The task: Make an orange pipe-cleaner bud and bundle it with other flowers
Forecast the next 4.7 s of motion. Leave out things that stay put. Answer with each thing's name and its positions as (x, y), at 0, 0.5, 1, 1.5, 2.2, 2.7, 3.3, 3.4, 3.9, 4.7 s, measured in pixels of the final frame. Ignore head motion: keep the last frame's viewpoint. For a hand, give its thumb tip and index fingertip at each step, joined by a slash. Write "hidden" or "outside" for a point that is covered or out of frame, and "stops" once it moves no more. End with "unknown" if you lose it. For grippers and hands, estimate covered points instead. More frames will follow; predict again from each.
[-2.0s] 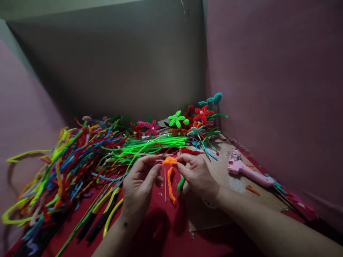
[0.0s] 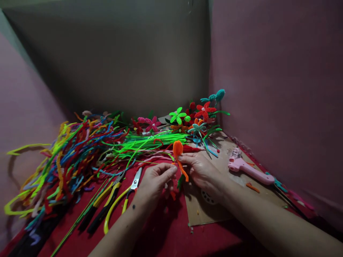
orange pipe-cleaner petal: (178, 155) (165, 158) (159, 165) (161, 160) stops
orange pipe-cleaner petal: hidden hidden hidden (167, 163) (173, 171) (168, 168) (165, 162) (165, 161) (176, 157) (178, 168)
pink hot glue gun: (248, 168) (248, 168) (248, 168) (248, 168) (248, 168) (248, 168) (240, 162) (239, 163) (242, 154) (223, 172)
left hand: (178, 167)/(177, 175) (173, 165)/(170, 176) (160, 169)/(153, 181) (168, 169)/(163, 177) (175, 168)/(171, 177) (172, 167)/(166, 173) (168, 161)/(167, 163) (168, 162)/(166, 164) (178, 157)/(176, 161) (182, 166)/(181, 170)
right hand: (178, 159)/(181, 160) (175, 161)/(173, 162) (178, 157)/(182, 162) (179, 155)/(178, 157) (174, 163)/(172, 165) (188, 148)/(185, 150) (247, 168)/(242, 158) (248, 169)/(241, 156) (240, 169)/(232, 163) (224, 187)/(217, 173)

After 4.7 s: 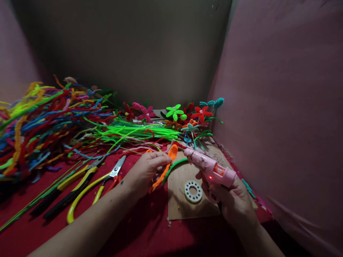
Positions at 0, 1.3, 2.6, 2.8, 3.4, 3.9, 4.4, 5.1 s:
pink hot glue gun: (211, 171) (210, 174) (214, 175) (214, 175) (212, 180) (212, 184) stops
right hand: (210, 186)/(205, 172) (210, 187)/(202, 165) (212, 193)/(204, 181) (212, 192)/(204, 178) (211, 195)/(202, 176) (212, 200)/(200, 183) (213, 203)/(202, 182) (213, 202)/(201, 179)

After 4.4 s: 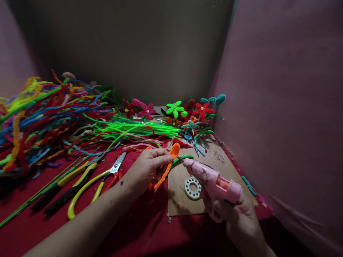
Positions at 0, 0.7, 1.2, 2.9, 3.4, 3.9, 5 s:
right hand: (213, 200)/(202, 179) (213, 199)/(201, 176) (217, 196)/(207, 181) (214, 195)/(206, 169) stops

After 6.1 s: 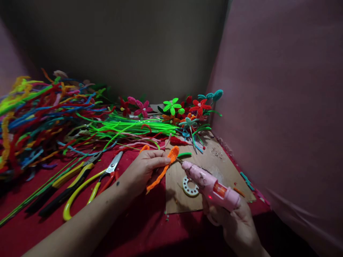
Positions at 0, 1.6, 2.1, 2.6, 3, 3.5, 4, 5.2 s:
orange pipe-cleaner petal: (169, 161) (170, 162) (170, 162) (169, 158) (165, 154) (149, 141) (147, 141) (156, 147)
orange pipe-cleaner petal: hidden hidden hidden hidden hidden (150, 169) (151, 154) (167, 149)
pink hot glue gun: (211, 187) (211, 191) (210, 192) (227, 174) (223, 158) (227, 164) stops
left hand: (172, 161)/(163, 168) (173, 161)/(165, 167) (173, 160)/(165, 167) (171, 158)/(167, 162) (168, 155)/(166, 158) (153, 142)/(149, 144) (150, 142)/(150, 144) (159, 146)/(156, 154)
right hand: (211, 204)/(198, 172) (212, 210)/(196, 179) (211, 208)/(195, 186) (221, 188)/(218, 175) (223, 164)/(222, 158) (203, 164)/(198, 161) (161, 151)/(158, 154) (167, 139)/(169, 143)

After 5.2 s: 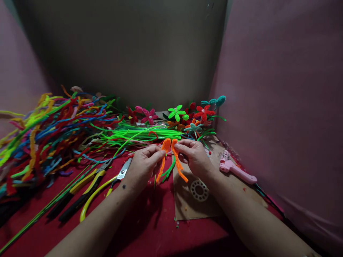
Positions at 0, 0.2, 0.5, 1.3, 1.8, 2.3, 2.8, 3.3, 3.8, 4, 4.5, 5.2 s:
orange pipe-cleaner petal: (176, 155) (176, 155) (176, 155) (174, 151) (174, 151) (173, 153) (173, 153) (171, 148) (175, 155) stops
left hand: (168, 152)/(165, 160) (168, 152)/(163, 162) (167, 151)/(164, 160) (172, 152)/(172, 155) (170, 153)/(169, 158) (169, 153)/(168, 157) (168, 152)/(168, 156) (166, 148)/(163, 149) (170, 153)/(169, 159) stops
right hand: (175, 145)/(176, 149) (175, 145)/(176, 149) (175, 145)/(176, 148) (175, 146)/(178, 146) (179, 150)/(179, 148) (180, 152)/(180, 149) (179, 152)/(180, 149) (173, 148)/(172, 151) (175, 145)/(174, 150) (174, 146)/(173, 150) stops

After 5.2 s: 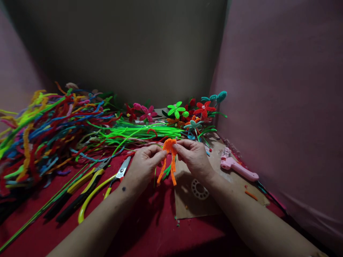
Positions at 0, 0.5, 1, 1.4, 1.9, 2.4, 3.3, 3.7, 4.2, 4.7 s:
orange pipe-cleaner petal: (174, 153) (174, 154) (173, 153) (173, 154) (173, 150) (172, 148) (168, 154) stops
left hand: (169, 152)/(168, 159) (171, 152)/(169, 159) (173, 154)/(170, 161) (172, 155)/(171, 161) (172, 154)/(172, 157) (169, 152)/(171, 154) (164, 148)/(165, 141) (161, 146)/(162, 147) (158, 146)/(159, 146) (159, 147)/(162, 148)
right hand: (173, 145)/(171, 148) (174, 144)/(172, 148) (174, 145)/(172, 147) (173, 145)/(171, 148) (172, 149)/(167, 147) (167, 151)/(163, 152) (167, 158)/(171, 165) (169, 159)/(174, 167) (167, 159)/(168, 167) (167, 159)/(167, 167)

